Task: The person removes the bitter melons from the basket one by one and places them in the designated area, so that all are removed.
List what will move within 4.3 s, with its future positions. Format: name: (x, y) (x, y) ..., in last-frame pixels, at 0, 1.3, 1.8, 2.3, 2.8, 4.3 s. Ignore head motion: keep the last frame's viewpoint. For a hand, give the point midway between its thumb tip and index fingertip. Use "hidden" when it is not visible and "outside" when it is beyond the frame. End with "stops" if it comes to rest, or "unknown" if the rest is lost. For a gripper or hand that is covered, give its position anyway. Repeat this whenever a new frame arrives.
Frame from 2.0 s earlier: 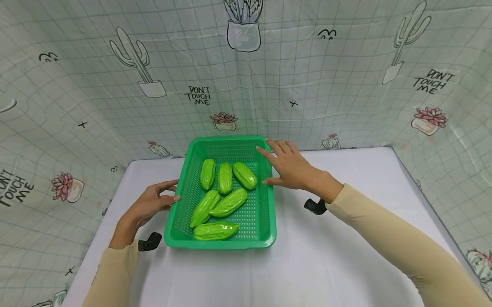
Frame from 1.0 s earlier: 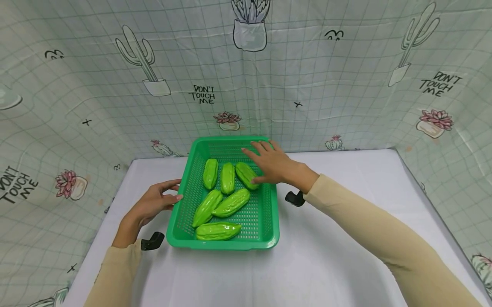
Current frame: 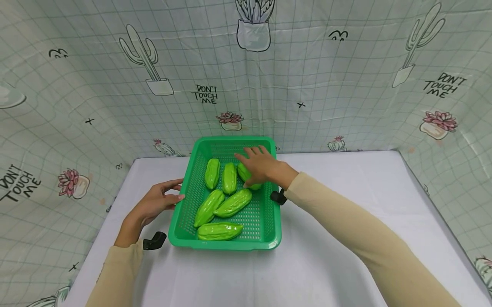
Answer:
green bitter melon: (248, 176) (248, 176) (248, 176) (246, 170) (253, 163) (309, 177)
right hand: (242, 169) (247, 179) (248, 178) (245, 171) (254, 168) (308, 179)

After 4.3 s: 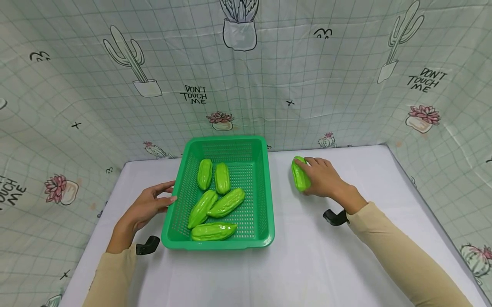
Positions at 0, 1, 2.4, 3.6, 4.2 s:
right hand: (299, 176) (302, 179) (286, 176) (252, 187) (237, 192)

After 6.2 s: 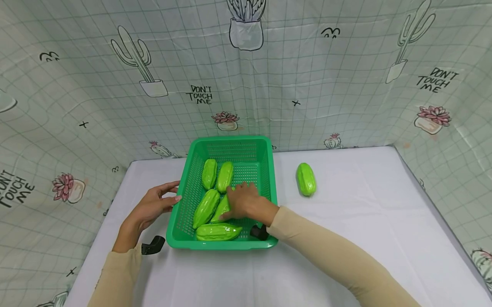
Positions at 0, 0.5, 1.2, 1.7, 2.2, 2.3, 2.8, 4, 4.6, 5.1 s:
green bitter melon: (224, 207) (220, 207) (220, 209) (227, 203) (228, 203) (229, 203) (232, 204) (240, 192) (265, 179) (288, 175)
right hand: (227, 202) (224, 202) (225, 202) (225, 204) (227, 204) (227, 204) (229, 206) (237, 196) (262, 187) (285, 182)

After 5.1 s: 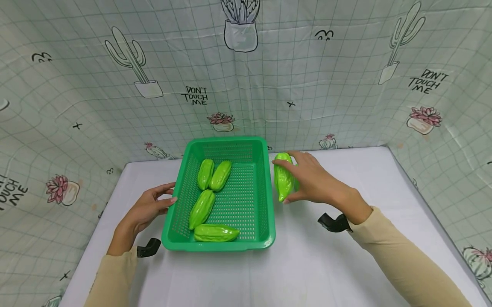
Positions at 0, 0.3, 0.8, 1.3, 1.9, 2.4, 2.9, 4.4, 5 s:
green bitter melon: (284, 176) (297, 175) (312, 175) (320, 176) stops
right hand: (281, 183) (293, 182) (308, 180) (316, 180) (317, 182) (315, 181) (316, 181) (262, 201) (235, 213)

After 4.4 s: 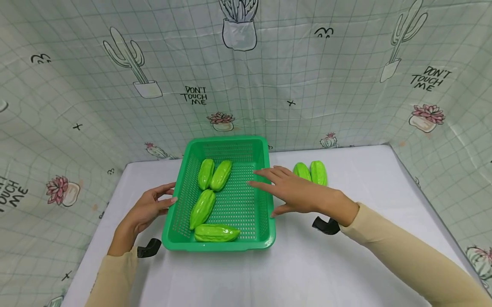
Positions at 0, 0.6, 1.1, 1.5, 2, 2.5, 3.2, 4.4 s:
right hand: (262, 200) (235, 213) (224, 221) (219, 226) (217, 234) (219, 239) (220, 238) (219, 235)

